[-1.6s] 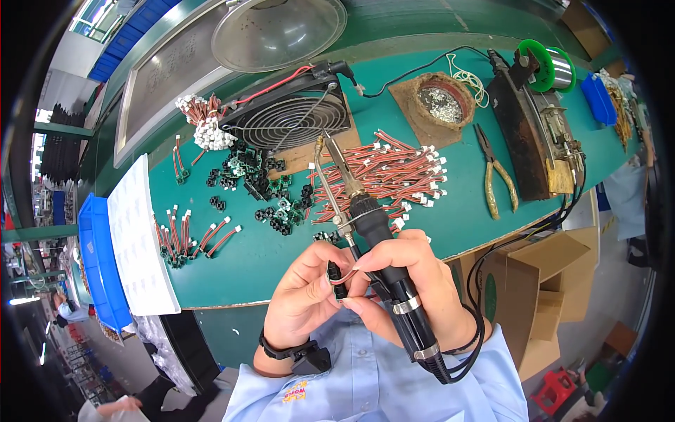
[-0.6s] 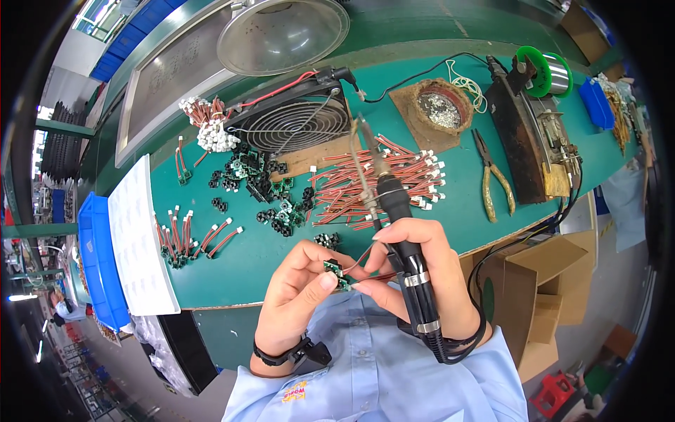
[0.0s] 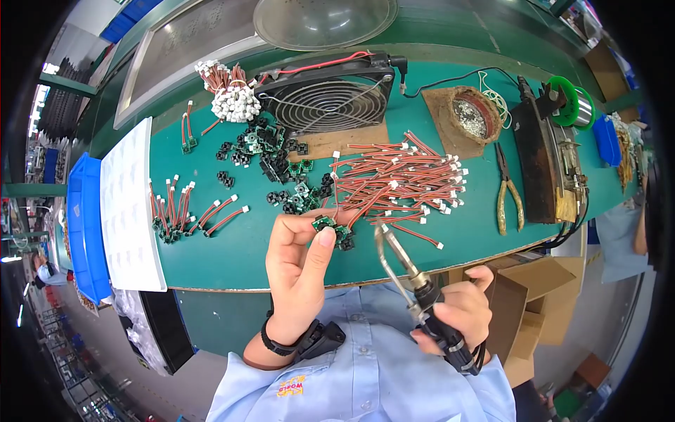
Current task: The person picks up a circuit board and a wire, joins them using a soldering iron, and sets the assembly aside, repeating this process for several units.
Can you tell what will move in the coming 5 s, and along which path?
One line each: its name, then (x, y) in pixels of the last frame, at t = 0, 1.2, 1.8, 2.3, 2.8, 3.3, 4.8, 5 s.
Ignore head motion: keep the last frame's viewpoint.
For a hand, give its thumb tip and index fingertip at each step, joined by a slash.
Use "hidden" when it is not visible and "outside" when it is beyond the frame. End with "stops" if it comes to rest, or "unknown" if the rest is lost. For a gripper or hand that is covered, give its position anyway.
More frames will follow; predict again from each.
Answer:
black soldering iron with solder feed tube: (430, 304) (419, 308) (418, 311) (418, 315) (483, 298) (450, 227) (430, 260) (430, 262)
small green circuit board with black sockets and a lead: (334, 231) (336, 232) (334, 233) (333, 238) (328, 242) (203, 238) (208, 234) (208, 234)
red and black wire with white plug: (369, 206) (375, 210) (374, 207) (371, 207) (386, 231) (228, 219) (225, 213) (225, 213)
red and black wire with white plug: (413, 233) (413, 233) (413, 233) (413, 233) (413, 233) (409, 231) (404, 290) (401, 294)
left hand: (329, 232)/(321, 229) (335, 236)/(328, 236) (334, 239)/(324, 235) (331, 243)/(319, 237) (317, 242)/(318, 235) (198, 240)/(198, 236) (382, 292)/(385, 284) (380, 299)/(385, 293)
right hand: (406, 334)/(430, 305) (404, 331)/(415, 308) unknown

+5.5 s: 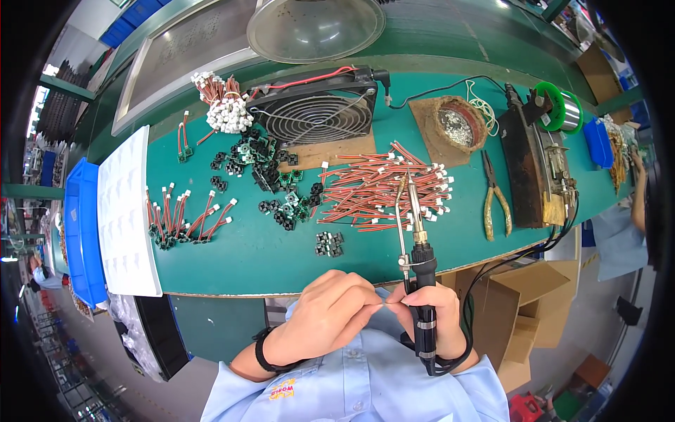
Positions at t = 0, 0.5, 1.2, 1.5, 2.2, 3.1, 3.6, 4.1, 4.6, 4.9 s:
black soldering iron with solder feed tube: (423, 268) (438, 245) (432, 242) (427, 239) (410, 257) stops
small green circuit board with black sockets: (323, 244) (326, 242) (316, 247) (348, 287) (350, 299) (355, 298) (356, 299) (358, 298) stops
red and black wire with white plug: (388, 303) (408, 278) (402, 281) (398, 287) (387, 316) (400, 308) (403, 307) (407, 304) (411, 303) (414, 303)
left hand: (371, 306)/(373, 301) (313, 252)/(317, 238) (325, 262)/(321, 246) (336, 280)/(350, 271) (335, 294)/(359, 280) (340, 295)/(359, 281) (341, 295)/(360, 278) (343, 296)/(361, 281) stops
right hand: (391, 307)/(402, 293) (401, 276)/(426, 261) (395, 278)/(421, 258) (384, 282)/(416, 256) (361, 308)/(395, 288) (367, 307)/(395, 291) (362, 307)/(404, 285) (365, 304)/(400, 279) (368, 303)/(401, 274) (370, 303)/(402, 272)

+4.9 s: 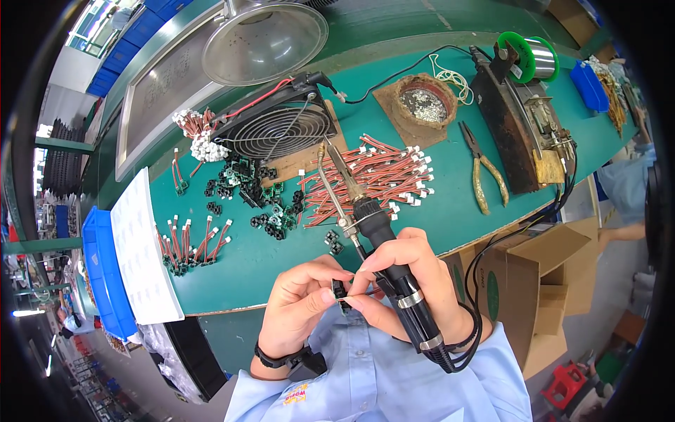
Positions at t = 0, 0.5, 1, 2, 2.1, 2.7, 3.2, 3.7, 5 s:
black soldering iron with solder feed tube: (384, 243) (382, 242) (389, 237) (453, 252) (424, 278) (396, 303) (396, 304) (398, 305) (471, 191)
small green circuit board with black sockets: (341, 293) (345, 292) (350, 274) (317, 253) (314, 247) (312, 248) (313, 248) (315, 248) (306, 284)
red and black wire with white plug: (364, 294) (368, 291) (372, 273) (353, 230) (340, 222) (331, 218) (332, 220) (334, 219) (349, 260)
left hand: (330, 295)/(345, 275) (338, 294)/(350, 275) (344, 285)/(349, 275) (303, 253)/(303, 253) (303, 246)/(302, 247) (303, 249)/(302, 248) (306, 248)/(306, 248) (308, 249)/(309, 248) (285, 275)/(295, 272)
right hand: (354, 298)/(371, 264) (358, 294)/(370, 263) (360, 283)/(372, 252) (422, 323)/(456, 246) (405, 333)/(435, 273) (389, 327)/(390, 302) (389, 327)/(391, 299) (388, 324)/(390, 299) (460, 192)/(469, 163)

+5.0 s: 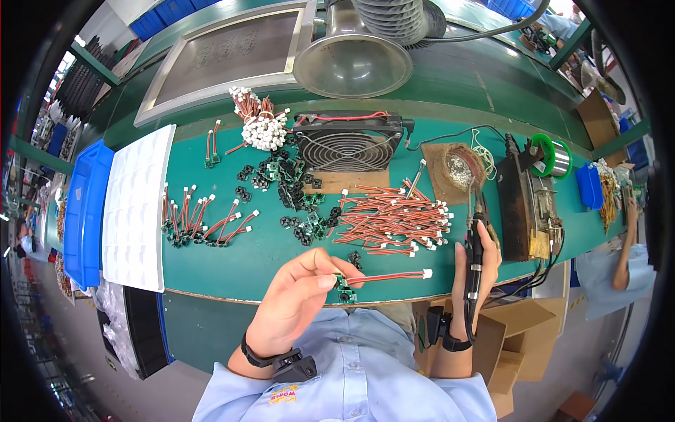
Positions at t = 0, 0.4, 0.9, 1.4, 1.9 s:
black soldering iron with solder feed tube: (475, 248) (446, 264) (387, 239) (447, 231) (453, 228)
small green circuit board with black sockets: (345, 289) (312, 276) (285, 261) (303, 269) (299, 264)
red and black wire with white plug: (390, 276) (355, 253) (314, 237) (332, 245) (326, 253)
red and black wire with white plug: hidden hidden hidden (422, 242) (405, 257)
left hand: (329, 276)/(334, 277) (298, 273)/(301, 269) (269, 265)/(271, 262) (290, 266)/(291, 262) (296, 270)/(285, 250)
right hand: (465, 247)/(480, 226) (419, 274)/(428, 265) (386, 269)/(381, 257) (409, 244)/(429, 231) (413, 243)/(441, 228)

